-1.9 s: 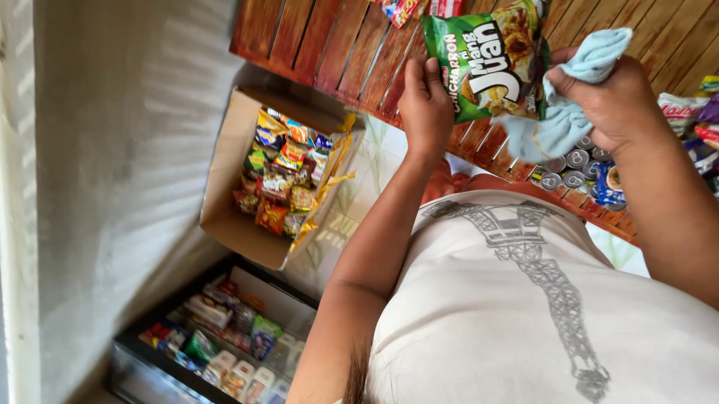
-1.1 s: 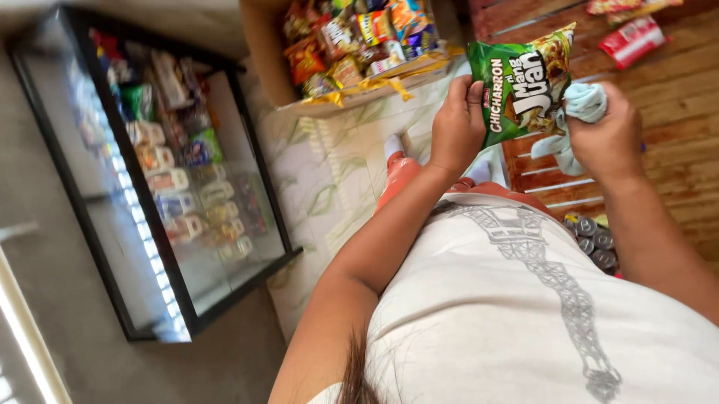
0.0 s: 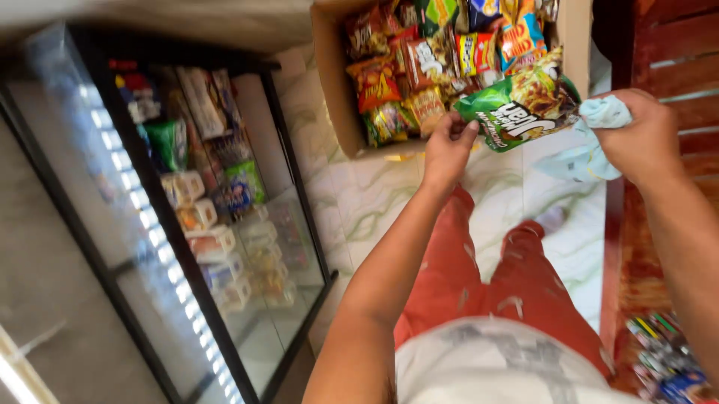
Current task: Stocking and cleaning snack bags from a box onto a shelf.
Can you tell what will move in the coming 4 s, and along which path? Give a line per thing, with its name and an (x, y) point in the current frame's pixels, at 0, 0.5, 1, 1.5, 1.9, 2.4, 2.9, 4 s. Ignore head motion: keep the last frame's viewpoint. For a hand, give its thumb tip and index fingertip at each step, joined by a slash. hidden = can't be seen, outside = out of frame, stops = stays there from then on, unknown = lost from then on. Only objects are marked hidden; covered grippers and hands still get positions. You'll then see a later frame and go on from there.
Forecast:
green Mang Juan chicharron bag: (519, 105) (463, 104) stops
light blue cloth: (590, 137) (503, 113) (519, 102) (613, 204) (695, 292) (691, 328) outside outside
left hand: (475, 120)/(470, 114) (445, 117)/(445, 111) (439, 123)/(438, 118) (605, 184)/(605, 180) (708, 261)/(699, 255) outside outside outside
right hand: (590, 118)/(593, 107) (498, 115)/(504, 103) (515, 109)/(522, 88) (608, 200)/(619, 190) (693, 287)/(704, 280) (717, 323)/outside outside outside

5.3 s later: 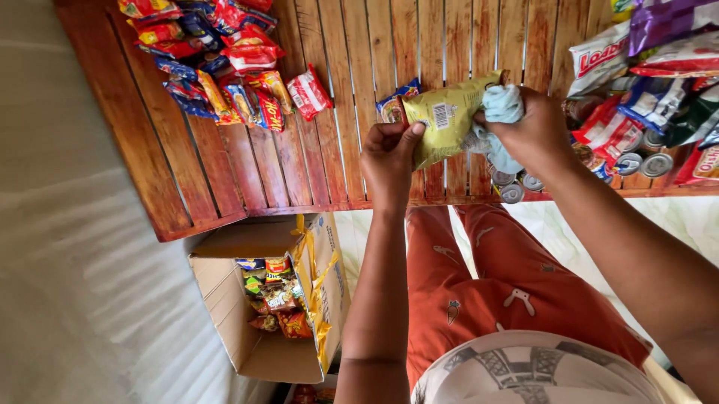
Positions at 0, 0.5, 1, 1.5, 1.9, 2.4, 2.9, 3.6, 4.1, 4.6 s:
light blue cloth: (499, 121) (502, 111) (535, 115) (534, 131) (544, 174) (486, 257) (470, 231) (482, 185) (490, 138) (468, 202)
yellow Cracklings snack bag: (449, 118) (448, 112) (460, 119) (465, 143) (456, 158) (348, 255) (348, 262) (369, 251) (383, 243) (360, 212)
left hand: (417, 126)/(406, 128) (411, 117)/(400, 118) (407, 121)/(408, 126) (420, 137)/(420, 145) (381, 153)/(388, 142) (334, 208)/(351, 182) (285, 229)/(317, 187) (313, 212)/(338, 206) (323, 204)/(349, 219) (309, 184)/(335, 176)
right hand: (482, 118)/(488, 106) (504, 108)/(511, 105) (526, 101)/(525, 90) (523, 129)/(529, 125) (516, 160)/(530, 151) (458, 288)/(427, 282) (450, 206)/(451, 185) (462, 174)/(461, 159) (479, 144)/(463, 130) (443, 190)/(441, 175)

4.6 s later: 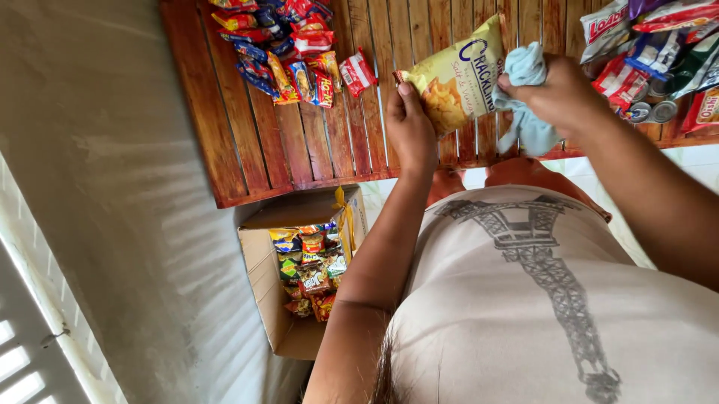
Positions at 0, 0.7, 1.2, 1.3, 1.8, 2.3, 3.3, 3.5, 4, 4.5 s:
light blue cloth: (525, 95) (534, 106) (540, 69) (538, 96) (549, 93) (524, 94) (491, 59) (486, 77) (473, 73) (486, 62)
yellow Cracklings snack bag: (455, 81) (485, 80) (469, 62) (470, 76) (482, 81) (502, 102) (476, 107) (471, 111) (443, 85) (448, 79)
left hand: (402, 84)/(418, 83) (427, 62)/(445, 67) (414, 65)/(417, 78) (410, 70)/(417, 82) (425, 70)/(430, 93) (510, 131)/(493, 48) (492, 114)/(476, 74) (480, 105)/(468, 75) (448, 78)/(436, 67) (443, 75)/(424, 70)
right hand: (505, 87)/(502, 78) (532, 82)/(531, 56) (542, 65)/(535, 58) (544, 76)/(535, 64) (543, 70)/(547, 54) (525, 95)/(513, 73) (508, 70)/(501, 55) (488, 91)/(481, 75) (481, 87)/(482, 57) (488, 86)/(492, 67)

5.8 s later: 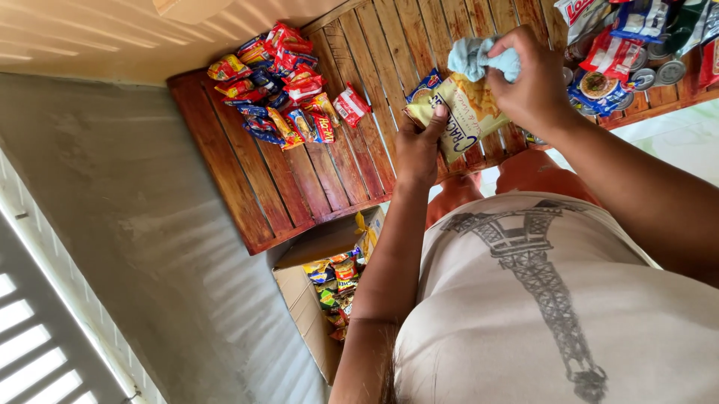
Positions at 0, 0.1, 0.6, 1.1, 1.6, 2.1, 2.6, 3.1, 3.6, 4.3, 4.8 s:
light blue cloth: (481, 58) (485, 55) (528, 27) (515, 60) (520, 55) (527, 66) (527, 115) (529, 114) (519, 128) (481, 152) (485, 146)
yellow Cracklings snack bag: (463, 110) (465, 108) (483, 95) (466, 92) (467, 87) (439, 85) (460, 85) (458, 74) (450, 93) (457, 89) (441, 80)
left hand: (438, 110)/(436, 100) (442, 106)/(440, 98) (463, 102)/(458, 98) (438, 96)/(440, 90) (422, 102)/(434, 97) (395, 102)/(407, 103) (404, 100)/(417, 98) (415, 110)/(422, 110) (394, 111)/(398, 117) (413, 90)/(431, 91) (418, 117)/(407, 86)
right hand: (491, 70)/(496, 53) (495, 66)/(501, 49) (526, 42)/(545, 24) (511, 76)/(527, 49) (513, 68)/(528, 37) (528, 68)/(527, 25) (506, 83)/(503, 74) (502, 82)/(507, 72) (503, 101)/(508, 115) (482, 116)/(474, 107) (488, 106)/(479, 109)

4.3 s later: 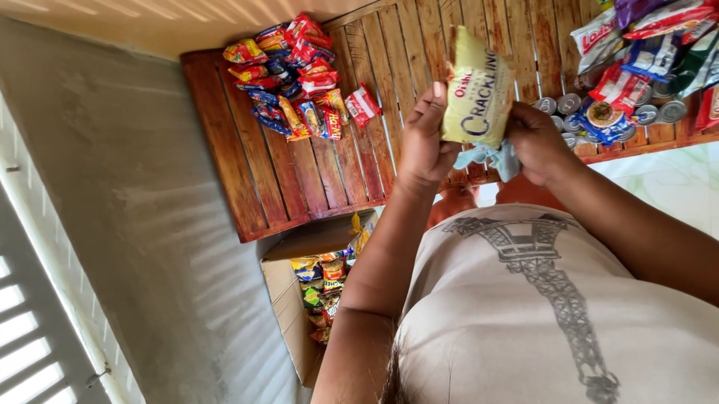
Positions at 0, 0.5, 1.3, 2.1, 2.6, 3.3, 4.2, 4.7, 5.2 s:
light blue cloth: (491, 158) (497, 151) (493, 91) (510, 76) (495, 72) (469, 128) (518, 115) (528, 118) (529, 104)
yellow Cracklings snack bag: (477, 92) (464, 81) (453, 103) (484, 135) (475, 133) (436, 98) (451, 116) (474, 133) (473, 123)
left hand: (436, 85)/(455, 88) (439, 111)/(430, 82) (470, 130)/(461, 106) (496, 154)/(484, 125) (489, 154)/(481, 122) (388, 106)/(432, 92) (436, 114)/(455, 106) (444, 116)/(446, 108) (438, 112)/(438, 111)
right hand: (496, 123)/(489, 114) (505, 112)/(495, 115) (470, 130)/(462, 109) (512, 92)/(504, 84) (500, 101)/(486, 90) (468, 183)/(437, 168) (502, 125)/(514, 93) (524, 131)/(523, 105) (522, 106)/(533, 78)

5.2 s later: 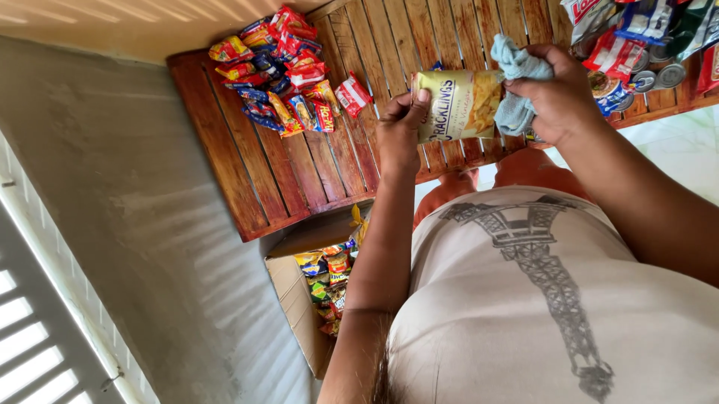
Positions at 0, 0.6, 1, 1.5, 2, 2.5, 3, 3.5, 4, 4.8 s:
light blue cloth: (517, 81) (506, 81) (515, 67) (520, 81) (497, 77) (526, 66) (515, 79) (520, 92) (494, 148) (414, 309)
yellow Cracklings snack bag: (461, 104) (450, 98) (455, 93) (441, 91) (440, 91) (444, 90) (462, 96) (465, 115) (433, 177) (368, 309)
left hand: (424, 96)/(424, 96) (414, 93)/(415, 90) (418, 92)/(418, 86) (401, 91)/(403, 90) (403, 92)/(405, 91) (403, 92)/(406, 94) (420, 100)/(423, 95) (419, 127)/(421, 123) (392, 197)/(396, 188) (368, 328)/(371, 316)
right hand: (510, 83)/(519, 54) (494, 83)/(507, 55) (502, 63)/(517, 44) (538, 45)/(517, 55) (492, 82)/(491, 73) (528, 34)/(516, 42) (507, 74)/(508, 48) (502, 88)/(504, 81) (489, 144)/(447, 109) (377, 305)/(377, 301)

